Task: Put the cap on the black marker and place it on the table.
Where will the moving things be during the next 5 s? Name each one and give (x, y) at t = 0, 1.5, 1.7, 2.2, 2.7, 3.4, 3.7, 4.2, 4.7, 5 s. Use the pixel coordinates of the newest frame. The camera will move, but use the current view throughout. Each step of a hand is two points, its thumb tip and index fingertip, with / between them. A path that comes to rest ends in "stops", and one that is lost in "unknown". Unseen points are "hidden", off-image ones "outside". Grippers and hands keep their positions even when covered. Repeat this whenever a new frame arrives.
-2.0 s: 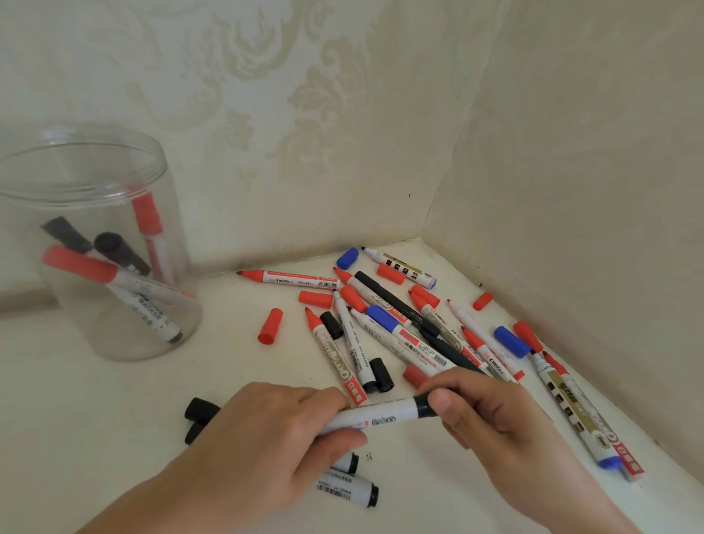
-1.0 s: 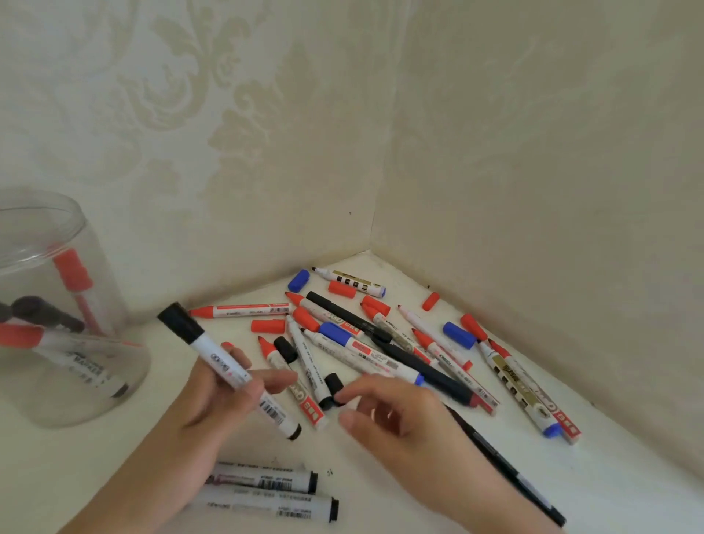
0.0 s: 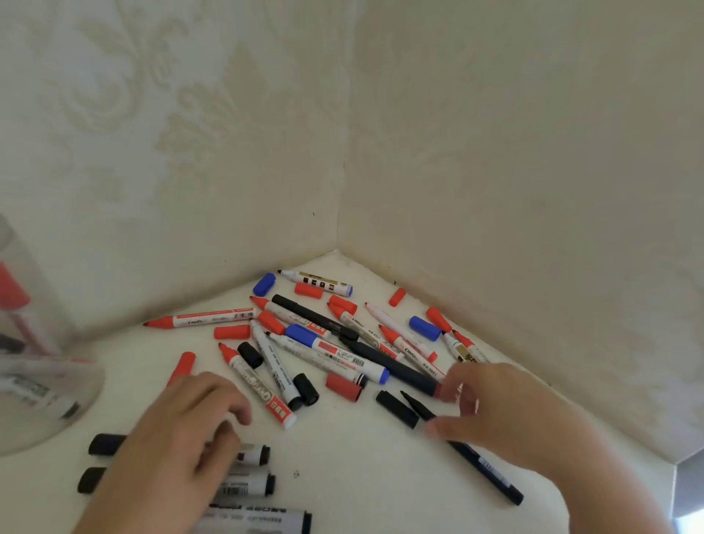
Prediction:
slim all-black marker: (464, 449) (314, 404) (321, 422) (338, 406) (325, 419) (319, 435) (326, 456) (354, 445) (335, 454) (305, 448)
slim black cap with clip: (397, 408) (286, 425) (264, 403) (247, 381) (241, 383) (275, 430) (287, 445) (322, 434) (312, 448) (243, 434)
left hand: (234, 426)/(249, 425) (286, 438)/(282, 428) (263, 419)/(254, 413) (253, 393)/(268, 362) (249, 409)/(240, 388) (290, 449)/(295, 416) (283, 459)/(296, 450) (275, 453)/(274, 445) (315, 460)/(307, 463) (295, 442)/(299, 439)
right hand: (415, 418)/(431, 393) (303, 417)/(295, 405) (321, 421)/(293, 408) (334, 401)/(310, 381) (315, 422)/(330, 416) (309, 454)/(305, 441) (296, 465)/(317, 495) (332, 448)/(319, 424) (293, 491)/(270, 429) (294, 467)/(286, 454)

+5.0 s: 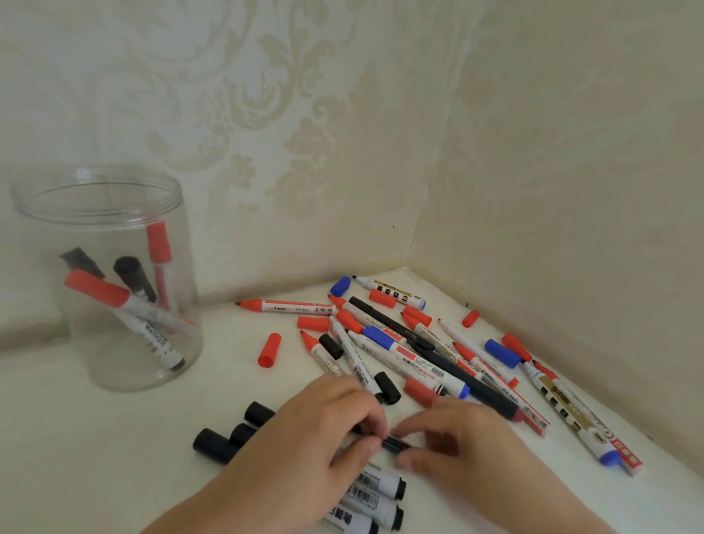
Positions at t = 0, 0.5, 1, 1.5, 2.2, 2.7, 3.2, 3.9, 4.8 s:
slim all-black marker: (391, 444) (255, 393) stops
slim black cap with clip: (330, 417) (232, 376) stops
white whiteboard marker with black end: (354, 358) (354, 358) (367, 372) (369, 401) (359, 339) (396, 366) (394, 368) (407, 384) (404, 395)
wide black cap: (387, 388) (387, 388) (403, 402) (445, 392) (469, 340) (483, 336) (471, 348) (447, 374) (459, 404)
left hand: (392, 430)/(397, 428) (330, 379)/(347, 377) (381, 376)/(390, 364) (411, 402)/(405, 402) (367, 352)/(383, 308) (421, 379)/(421, 345) (415, 381)/(416, 351) (417, 396)/(405, 384) (411, 410)/(425, 388)
right hand: (381, 459)/(372, 444) (395, 395)/(375, 366) (371, 390)/(372, 380) (431, 394)/(433, 384) (477, 335)/(450, 323) (488, 327)/(459, 315) (474, 338)/(447, 334) (439, 327)/(453, 383) (429, 376)/(412, 385)

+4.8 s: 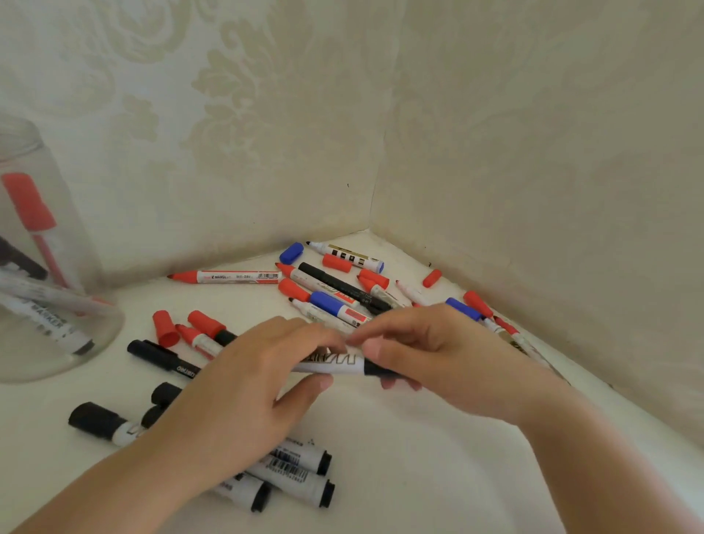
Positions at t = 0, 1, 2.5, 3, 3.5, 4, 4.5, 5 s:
white whiteboard marker with black end: (328, 361) (313, 380) (335, 398) stops
wide black cap: (382, 367) (349, 408) (392, 449) stops
dark marker with red end: (428, 345) (428, 345) (368, 326) (419, 296) (402, 314) (385, 326) (382, 337) (379, 342)
small black cap: (227, 338) (227, 338) (233, 345) (253, 342) (276, 338) (284, 315) (273, 306) (289, 317)
left hand: (339, 378)/(357, 352) (335, 374)/(349, 377) (234, 317)/(258, 295) (283, 321)/(294, 318) (300, 325)/(312, 304) (303, 326)/(312, 278) (286, 312)/(277, 286) (301, 331)/(298, 295)
right hand: (356, 338)/(340, 350) (455, 310)/(443, 307) (347, 347)/(359, 340) (402, 314)/(411, 327) (383, 333)/(391, 342) (369, 347)/(368, 351) (365, 360)/(361, 358) (365, 363)/(362, 362)

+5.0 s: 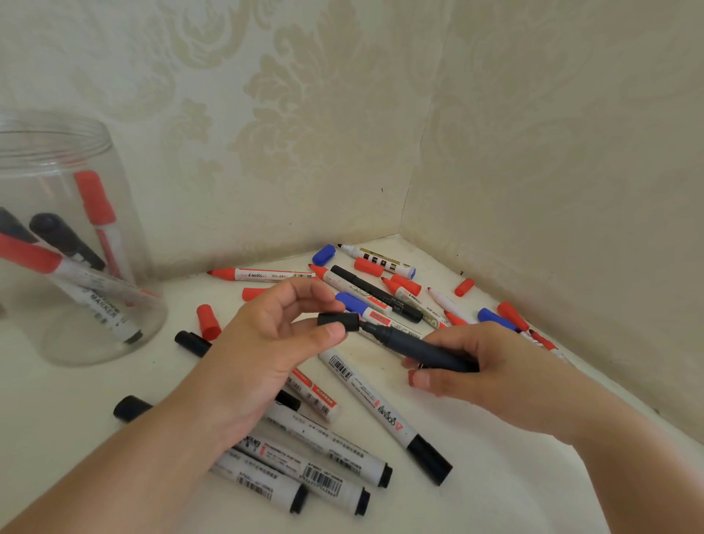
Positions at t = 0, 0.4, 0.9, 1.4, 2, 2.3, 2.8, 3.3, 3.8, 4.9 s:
dark marker with red end: (424, 351) (451, 344) (489, 308) (483, 331) (473, 368) (486, 351) (457, 360) (428, 351) (438, 338) (424, 359)
dull red cap with clip: (415, 378) (415, 378) (415, 378) (415, 378) (415, 378) (415, 378) (422, 385) (375, 358) (333, 321) (355, 356)
small black cap: (338, 322) (337, 318) (334, 313) (332, 321) (327, 323) (313, 330) (324, 344) hidden hidden hidden
left hand: (346, 336)/(342, 299) (335, 320)/(339, 296) (318, 317)/(327, 295) (335, 333)/(342, 302) (334, 328)/(341, 306) (316, 322)/(333, 308) (358, 349)/(369, 330) (408, 380)/(412, 352) (349, 333)/(350, 309) (372, 361)/(387, 347)
right hand: (404, 371)/(402, 370) (434, 339)/(421, 357) (488, 285)/(461, 288) (457, 317)/(470, 332) (443, 360)/(452, 350) (462, 342)/(470, 345) (412, 382)/(434, 376) (374, 371)/(380, 365) (417, 342)/(416, 327) (401, 359)/(380, 352)

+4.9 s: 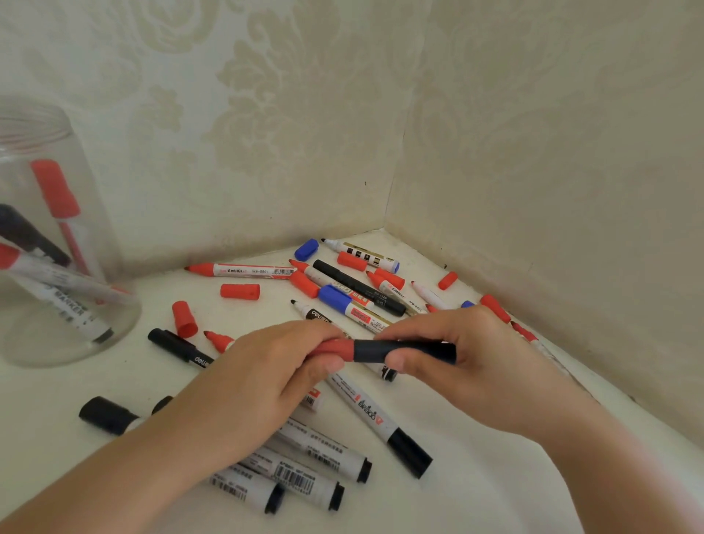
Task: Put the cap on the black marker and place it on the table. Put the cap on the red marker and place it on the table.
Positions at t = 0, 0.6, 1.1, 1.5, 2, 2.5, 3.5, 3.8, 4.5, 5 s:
dark marker with red end: (401, 351) (384, 352) (444, 321) (392, 377) (384, 413) stops
dull red cap with clip: (332, 350) (319, 312) (401, 257) (333, 356) (307, 353) stops
small black cap: hidden hidden (294, 338) (291, 336) (261, 299) (273, 327) (301, 322) (296, 327) (317, 346) (320, 321)
white Deli marker with black tip: (324, 322) (324, 322) (324, 322) (324, 322) (324, 322) (338, 344) (377, 324) (372, 325) (371, 349) (373, 328)
left hand: (349, 354)/(365, 340) (336, 316)/(353, 281) (295, 315)/(306, 290) (297, 321)/(308, 291) (258, 286)/(274, 258) (285, 320)/(300, 286) (325, 330)/(332, 308) (333, 324)/(342, 296) (356, 348)/(346, 333) (265, 282)/(283, 256)
right hand: (380, 352)/(359, 345) (374, 335)/(355, 346) (433, 317)/(421, 293) (378, 372)/(375, 358) (353, 344)/(341, 311) (346, 345)/(340, 322) (392, 332)/(379, 317) (395, 334)/(376, 323) (392, 334)/(392, 370) (396, 315)/(378, 301)

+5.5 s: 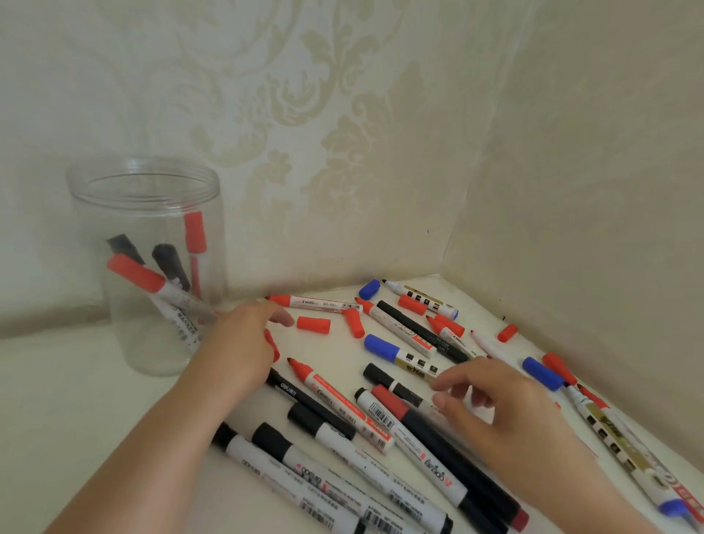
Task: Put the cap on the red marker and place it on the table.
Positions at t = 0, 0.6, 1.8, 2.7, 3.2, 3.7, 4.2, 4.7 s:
red and white Comix marker: (341, 404) (358, 394) (433, 367) (445, 385) (388, 419) (329, 402) stops
bright red cap: (271, 346) (297, 350) (355, 367) (397, 375) (349, 392) hidden hidden hidden
red and white Comix marker: (313, 304) (313, 304) (313, 304) (313, 304) (313, 304) (313, 304) (313, 304) (324, 273)
left hand: (250, 334)/(291, 309) (283, 340)/(310, 331) (366, 378)/(373, 363) (415, 384)/(411, 378) (339, 347)/(356, 361) (380, 375)/(394, 379) (315, 336)/(336, 331) (317, 330)/(324, 286)
right hand: (426, 394)/(426, 395) (377, 467)/(383, 437) (460, 363)/(447, 358) (465, 350)/(464, 407) (397, 418)/(388, 393) (427, 390)/(421, 385) (351, 289)/(343, 276) (338, 274)/(341, 273)

